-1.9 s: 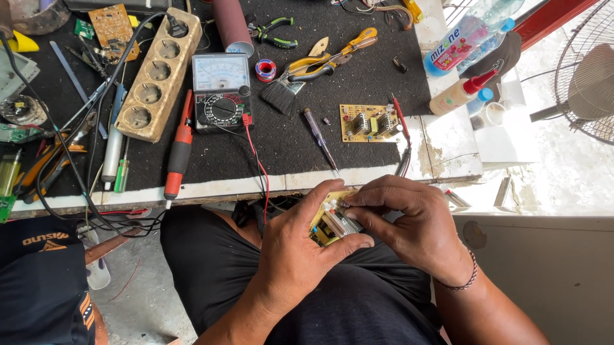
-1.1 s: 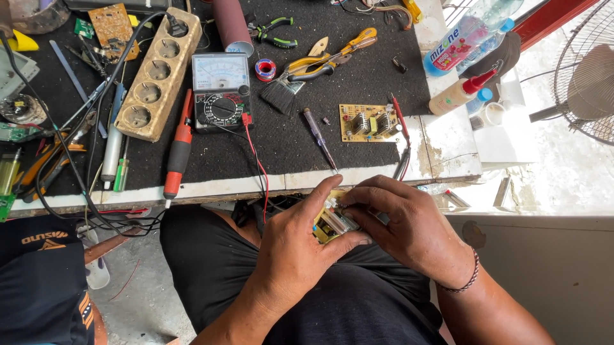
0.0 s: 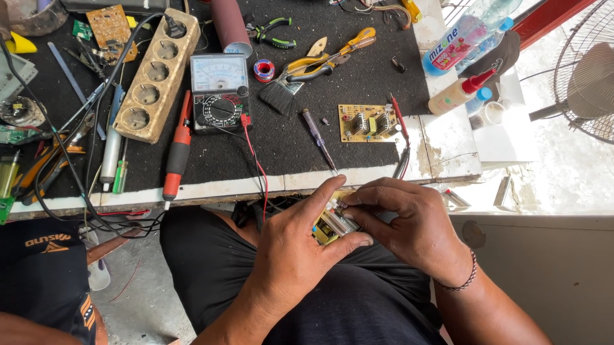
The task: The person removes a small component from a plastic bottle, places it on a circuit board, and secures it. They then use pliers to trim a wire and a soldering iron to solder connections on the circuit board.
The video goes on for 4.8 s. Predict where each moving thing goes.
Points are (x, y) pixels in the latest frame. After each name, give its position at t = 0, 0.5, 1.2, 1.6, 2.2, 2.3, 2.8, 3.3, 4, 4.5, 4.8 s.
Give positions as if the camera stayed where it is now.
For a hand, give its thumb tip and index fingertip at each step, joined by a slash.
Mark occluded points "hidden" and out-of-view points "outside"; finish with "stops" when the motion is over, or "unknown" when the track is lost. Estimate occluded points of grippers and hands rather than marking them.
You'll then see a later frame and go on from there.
yellow circuit board with heatsinks: (332, 221) (331, 221) (336, 222) (333, 226) (333, 229) (333, 230) (334, 231) stops
left hand: (367, 239)/(341, 177) (367, 239)/(340, 176) (367, 236)/(349, 182) (360, 227)/(353, 184) (359, 232)/(349, 189) (359, 232)/(350, 189) (359, 233)/(351, 191) (359, 234)/(351, 192) stops
right hand: (348, 215)/(346, 200) (349, 217)/(345, 200) (354, 218)/(349, 206) (356, 217)/(350, 207) (356, 220)/(351, 216) (357, 220)/(352, 216) (356, 220)/(352, 217) stops

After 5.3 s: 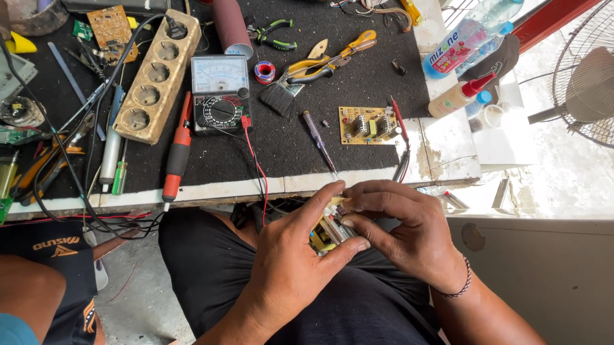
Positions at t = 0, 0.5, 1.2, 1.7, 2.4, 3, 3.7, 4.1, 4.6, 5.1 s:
yellow circuit board with heatsinks: (330, 229) (326, 233) (325, 227) (324, 223) (321, 222) (319, 199) (315, 197) (290, 166) (284, 146) (269, 145)
small cylindrical capacitor: hidden hidden hidden hidden hidden (363, 182) (354, 195) (373, 182) (389, 171) (385, 169)
left hand: (363, 241)/(339, 184) (364, 244)/(333, 177) (362, 236)/(328, 167) (360, 230)/(329, 167) (355, 227)/(328, 170) (330, 199)/(334, 175) (344, 200)/(342, 187) (310, 149)/(292, 120) (296, 115)/(276, 107) (339, 149)/(340, 123)
right hand: (348, 221)/(347, 209) (353, 221)/(340, 206) (347, 211)/(340, 197) (348, 206)/(341, 194) (339, 210)/(332, 190) (366, 191)/(359, 175) (359, 205)/(350, 188) (379, 190)/(371, 175) (395, 179)/(387, 164) (392, 173)/(375, 164)

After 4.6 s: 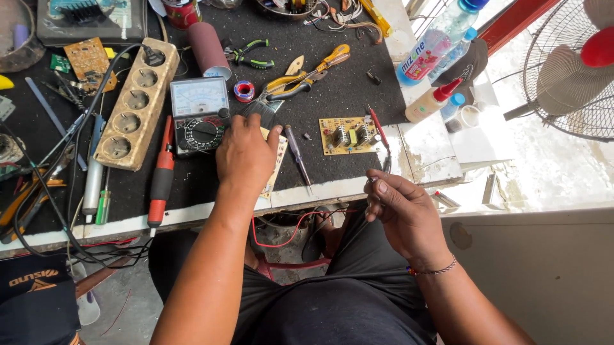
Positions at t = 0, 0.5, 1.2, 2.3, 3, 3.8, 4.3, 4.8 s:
yellow circuit board with heatsinks: (271, 161) (255, 162) stops
small cylindrical capacitor: (372, 179) (368, 177) (285, 206) (257, 194) (276, 190) (294, 215) (298, 216) (301, 219)
green and black cutting pliers: (244, 55) (244, 55) (244, 55) (257, 47) (312, 236) (304, 248) (311, 248) (317, 253)
left hand: (280, 130)/(260, 124) (321, 162)/(320, 137) (288, 212)/(290, 204) (257, 200)/(259, 187) (270, 200)/(287, 185) (285, 221)/(303, 206) (288, 221)/(306, 205) (293, 225)/(310, 212)
right hand: (378, 186)/(370, 173) (374, 181)/(358, 173) (342, 189)/(333, 181) (268, 70)/(264, 37) (332, 233)/(305, 231) (322, 249)/(299, 248) (326, 245)/(310, 254) (331, 247)/(310, 258)

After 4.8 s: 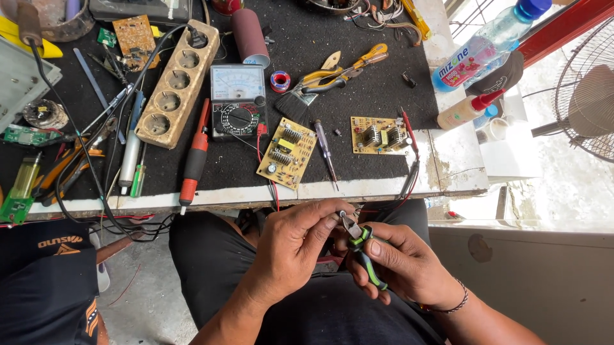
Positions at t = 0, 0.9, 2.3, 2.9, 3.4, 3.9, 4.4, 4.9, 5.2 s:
small cylindrical capacitor: (341, 213) (326, 200) (344, 218) (347, 222) (350, 223) stops
green and black cutting pliers: (361, 247) (373, 217) (362, 251) (366, 257) (370, 259) stops
left hand: (333, 218)/(350, 207) (325, 208)/(336, 196) (337, 219)/(359, 219) (340, 224)/(363, 223) (344, 226)/(364, 224) stops
right hand: (367, 243)/(341, 252) (373, 231)/(356, 197) (371, 249)/(346, 253) (374, 251)/(350, 258) (376, 253)/(349, 255) stops

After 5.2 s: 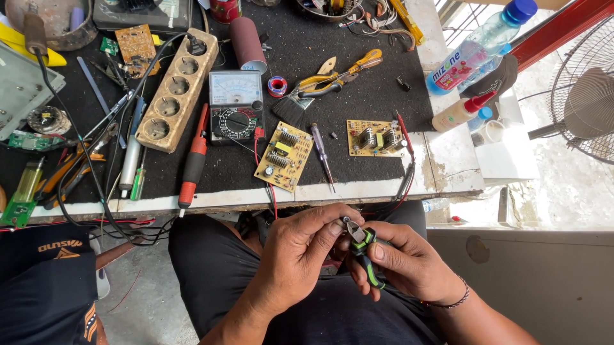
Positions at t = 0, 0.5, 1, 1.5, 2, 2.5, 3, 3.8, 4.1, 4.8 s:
left hand: (340, 222)/(360, 220) (340, 221)/(360, 220) (340, 221)/(359, 218) (336, 221)/(351, 210) (335, 216)/(346, 204) (342, 222)/(350, 209) (344, 224)/(347, 213) (345, 228)/(348, 217) (345, 226)/(348, 216) (343, 229)/(351, 221)

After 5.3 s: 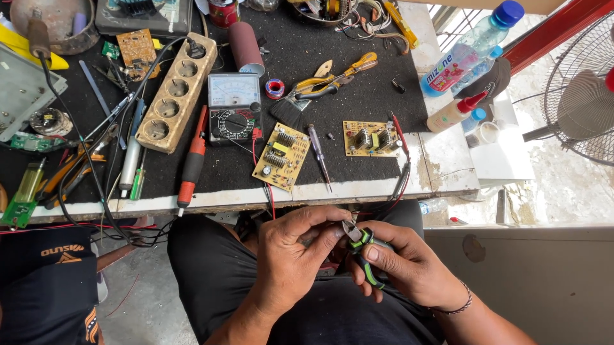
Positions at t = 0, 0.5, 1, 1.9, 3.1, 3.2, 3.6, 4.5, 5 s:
small cylindrical capacitor: (344, 222) (339, 218) (316, 203) (294, 186) (324, 214) (324, 215) (329, 215) (328, 220) (327, 221)
green and black cutting pliers: (364, 249) (359, 242) (375, 191) (347, 103) stops
left hand: (341, 225)/(346, 215) (335, 221)/(340, 210) (317, 210)/(316, 199) (292, 195)/(302, 180) (319, 221)/(321, 207) (321, 222)/(322, 208) (330, 226)/(329, 212) (328, 231)/(322, 224) (327, 231)/(321, 224)
right hand: (367, 248)/(343, 245) (358, 243)/(339, 243) (375, 190)/(365, 195) (337, 127)/(333, 121) (330, 216)/(326, 210) (331, 216)/(329, 211) (340, 214)/(335, 212) (335, 217)/(331, 223) (334, 218)/(331, 223)

